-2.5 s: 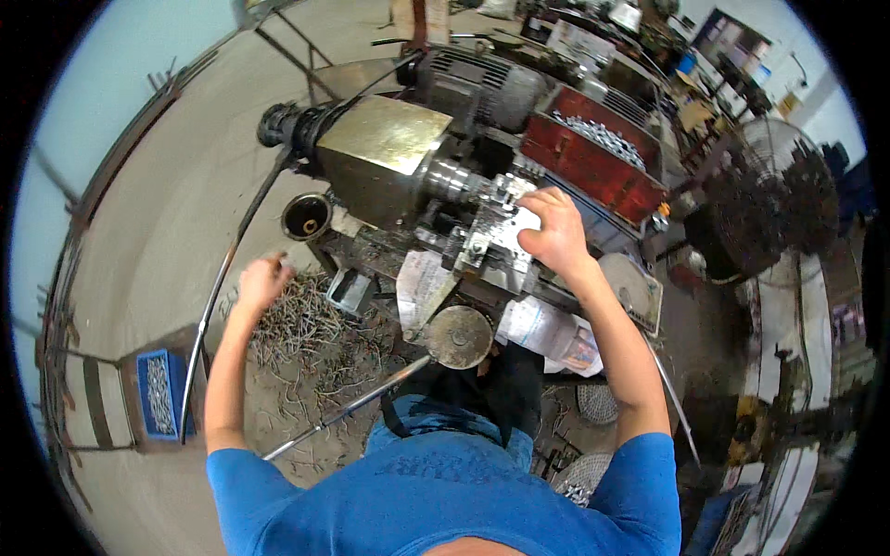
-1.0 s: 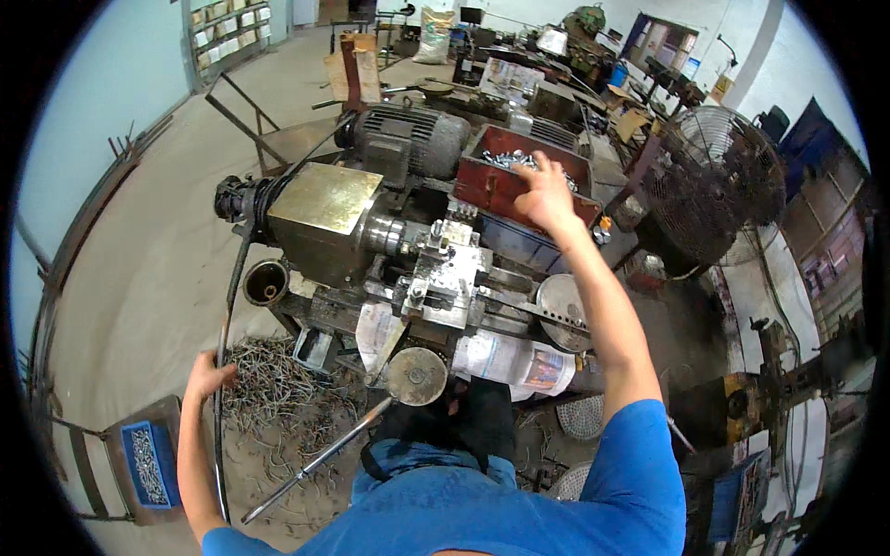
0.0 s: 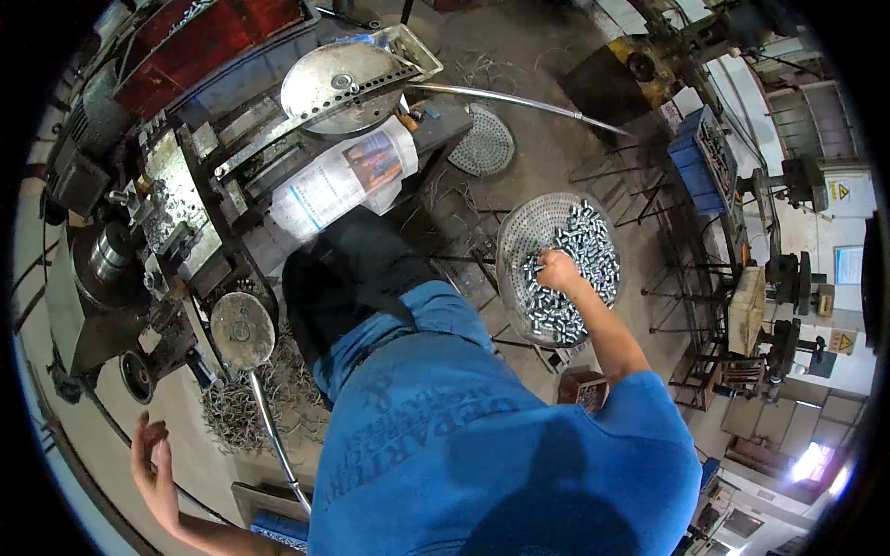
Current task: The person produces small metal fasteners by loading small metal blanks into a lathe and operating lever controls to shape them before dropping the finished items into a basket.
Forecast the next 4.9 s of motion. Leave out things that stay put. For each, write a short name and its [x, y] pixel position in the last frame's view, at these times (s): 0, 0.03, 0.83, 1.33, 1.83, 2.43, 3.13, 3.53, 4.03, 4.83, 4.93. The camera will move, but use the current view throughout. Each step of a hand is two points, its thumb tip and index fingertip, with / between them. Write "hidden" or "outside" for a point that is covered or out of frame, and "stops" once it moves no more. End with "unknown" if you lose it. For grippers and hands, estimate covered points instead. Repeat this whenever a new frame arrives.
long bent steel clamping lever: [174, 485] [174, 485] [174, 485] [174, 485] [174, 485] [178, 463] [161, 472] stops
steel feed lever with large disc: [528, 103] [528, 103] [528, 103] [528, 103] hidden hidden hidden [517, 103] [519, 143] [460, 194] [473, 173]
metal lathe tool carriage: [178, 208] [178, 208] [178, 208] [178, 208] [178, 208] [178, 208] [178, 208] [178, 208] [178, 215] [165, 226] [164, 229]
small metal blank: [539, 265] [539, 265] [252, 300] [198, 336] [113, 247] [127, 237] [117, 242] stops
left hand: [159, 443]/[142, 416] [162, 439]/[145, 413] [260, 303]/[254, 291] [202, 314]/[227, 328] [142, 463]/[136, 454] [206, 487]/[198, 487] [192, 404]/[185, 407] [207, 376]/[200, 371] [242, 437]/[238, 435] [241, 430]/[239, 429] [240, 430]/[240, 429]
right hand: [542, 277]/[541, 266] [541, 277]/[540, 266] [330, 315]/[280, 301] [263, 333]/[219, 336] [157, 232]/[143, 233] [150, 226]/[149, 221] [214, 146]/[191, 138] [494, 111]/[482, 88] [532, 160]/[539, 150] [492, 241]/[503, 221] [507, 216]/[519, 197]

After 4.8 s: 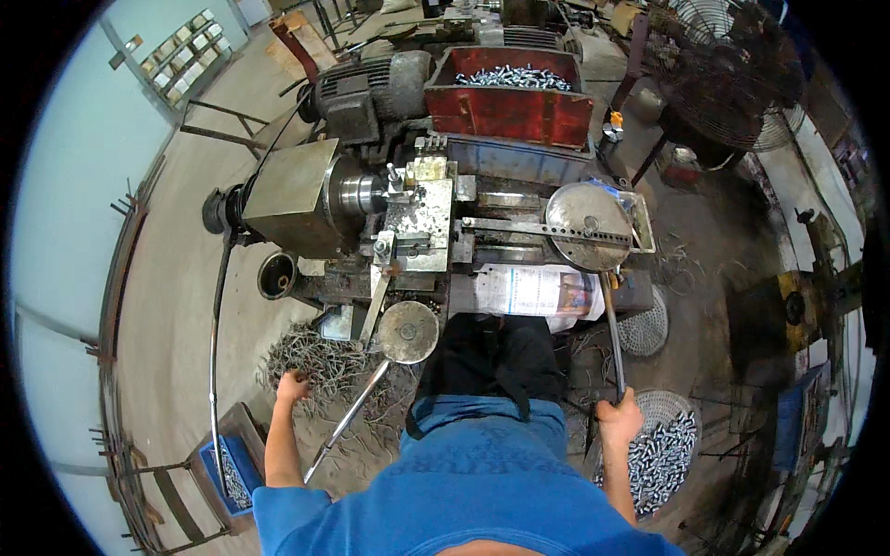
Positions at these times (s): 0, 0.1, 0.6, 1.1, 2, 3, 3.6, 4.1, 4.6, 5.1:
long bent steel clamping lever: [216, 338] [216, 338] [216, 338] [216, 338] [253, 336] [215, 341] [227, 322] [241, 353] stops
steel feed lever with large disc: [617, 354] [633, 345] [694, 311] [694, 311] [694, 311] [691, 302] [698, 313] stops
small metal blank: hidden hidden hidden hidden hidden hidden [615, 441] [543, 333] [445, 313] [393, 234]
left hand: [306, 381]/[305, 379] [306, 380]/[305, 380] [327, 322]/[317, 318] [335, 333]/[323, 327] [266, 363]/[253, 374] [230, 353]/[232, 353] [241, 342]/[241, 346] [389, 304]/[382, 286] [443, 318]/[436, 331] [300, 303]/[300, 287]
right hand: [611, 403]/[628, 394] [633, 392]/[650, 383] [637, 346]/[657, 319] [605, 302]/[607, 277] [394, 210]/[393, 204] [691, 321]/[694, 306] [613, 449]/[619, 442] [547, 383]/[541, 344] [472, 356]/[441, 332] [420, 260]/[395, 242]

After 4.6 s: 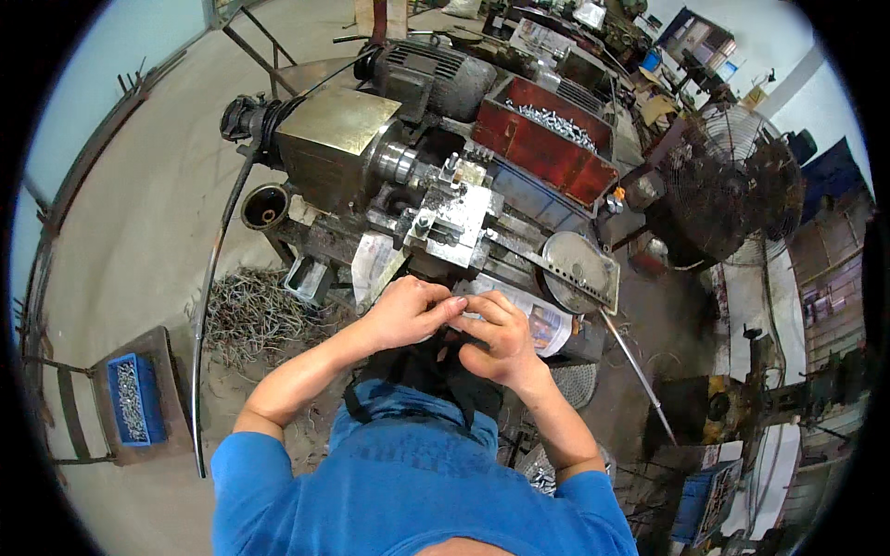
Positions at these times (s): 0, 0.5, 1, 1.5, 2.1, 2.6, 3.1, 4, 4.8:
long bent steel clamping lever: [207, 278] [207, 278] [211, 290] [172, 268] [179, 254] stops
steel feed lever with large disc: [642, 377] [642, 377] [642, 377] [642, 377] [639, 371] [637, 366] [584, 387] [627, 384] [643, 372]
small metal blank: [460, 300] [429, 213] [418, 172] [434, 169] [421, 174] stops
left hand: [462, 303]/[441, 314] [316, 240]/[318, 224] [222, 317]/[211, 308] [161, 298]/[160, 291] [263, 270]/[251, 265] [277, 282]/[277, 276] [239, 347]/[235, 346] [259, 298]/[256, 295] [301, 288]/[288, 278]
right hand: [472, 346]/[456, 315] [446, 246]/[429, 221] [433, 188]/[424, 180] [442, 177]/[432, 170] [499, 212]/[486, 189] [625, 367]/[637, 346] [573, 431]/[584, 427] [622, 401]/[639, 389] [582, 373]/[588, 358]

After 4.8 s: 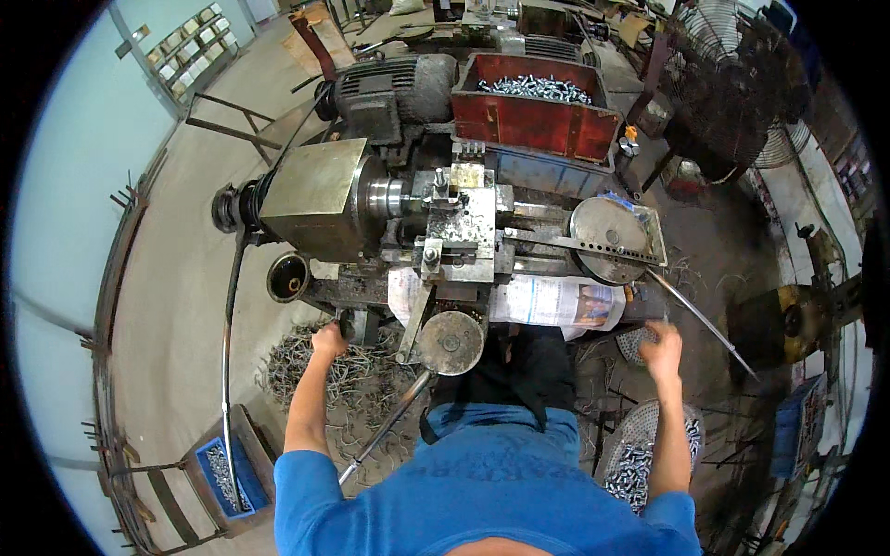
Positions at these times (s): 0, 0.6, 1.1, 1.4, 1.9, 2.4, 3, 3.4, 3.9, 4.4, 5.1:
long bent steel clamping lever: [227, 341] [227, 341] [219, 344] [257, 349] [259, 337] [229, 341] [237, 335] [234, 330] [238, 330] [255, 365] [255, 365]
small metal blank: hidden hidden hidden hidden hidden hidden hidden hidden [624, 444] [593, 357] [500, 326]
left hand: [351, 336]/[336, 330] [213, 350]/[209, 347] [232, 365]/[226, 375] [277, 375]/[266, 379] [275, 361]/[275, 364] [246, 355]/[246, 352] [252, 350]/[257, 347] [251, 349]/[254, 348] [257, 350]/[256, 349] [364, 324]/[363, 308] [498, 326]/[483, 332]
right hand: [646, 343]/[649, 324] [427, 216]/[424, 206] [419, 222]/[417, 213] [420, 220]/[420, 213] [543, 126]/[535, 92] [690, 371]/[698, 354] [620, 458]/[623, 453] [623, 453]/[626, 452] [620, 448]/[627, 446] [594, 396]/[588, 370] [516, 365]/[495, 340]

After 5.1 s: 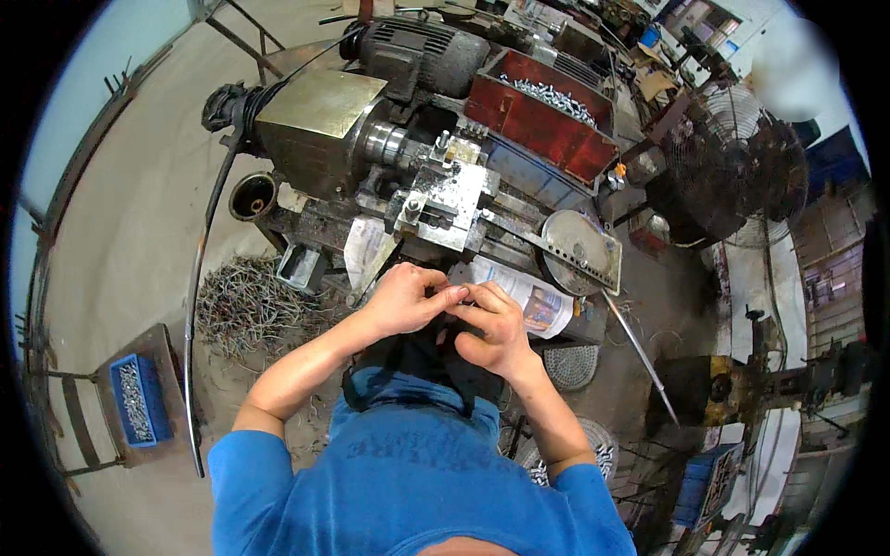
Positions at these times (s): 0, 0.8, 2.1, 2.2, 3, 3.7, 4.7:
long bent steel clamping lever: [193, 285] [193, 285] [167, 232] [169, 234] [170, 244] stops
steel feed lever with large disc: [644, 354] hidden hidden hidden [637, 355] [568, 375] [640, 358]
small metal blank: [463, 293] [407, 179] [415, 148] stops
left hand: [460, 293]/[441, 297] [298, 218]/[295, 215] [162, 254]/[157, 245] [173, 242]/[166, 231] [264, 287]/[258, 275] [327, 368]/[328, 356] [286, 270]/[275, 261]
right hand: [467, 336]/[454, 305] [426, 202]/[420, 185] [431, 176]/[423, 160] [435, 179]/[425, 159] [633, 371]/[644, 363] [548, 419]/[557, 418] [547, 397]/[564, 378]

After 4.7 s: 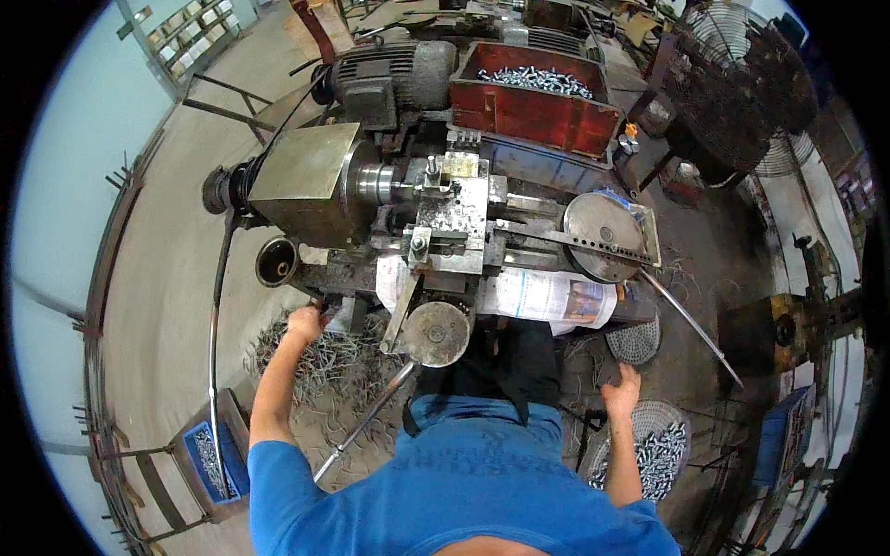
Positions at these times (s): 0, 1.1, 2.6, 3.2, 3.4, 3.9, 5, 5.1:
long bent steel clamping lever: [214, 322] [214, 337] [223, 313] [226, 309] [230, 315] [243, 374] stops
small metal blank: hidden hidden hidden [640, 431] [653, 425] [509, 328] [407, 186] [414, 181]
left hand: [329, 319]/[317, 313] [223, 347]/[211, 350] [239, 324]/[243, 322] [237, 321]/[241, 321] [242, 332]/[230, 322] [505, 334]/[491, 326] [285, 298]/[280, 274] [247, 322]/[236, 304]
right hand: [609, 387]/[623, 364] [409, 204]/[409, 197] [667, 419]/[673, 410] [636, 438]/[641, 436] [645, 431]/[649, 427] [514, 372]/[499, 342] [434, 209]/[422, 196] [435, 200]/[425, 190]

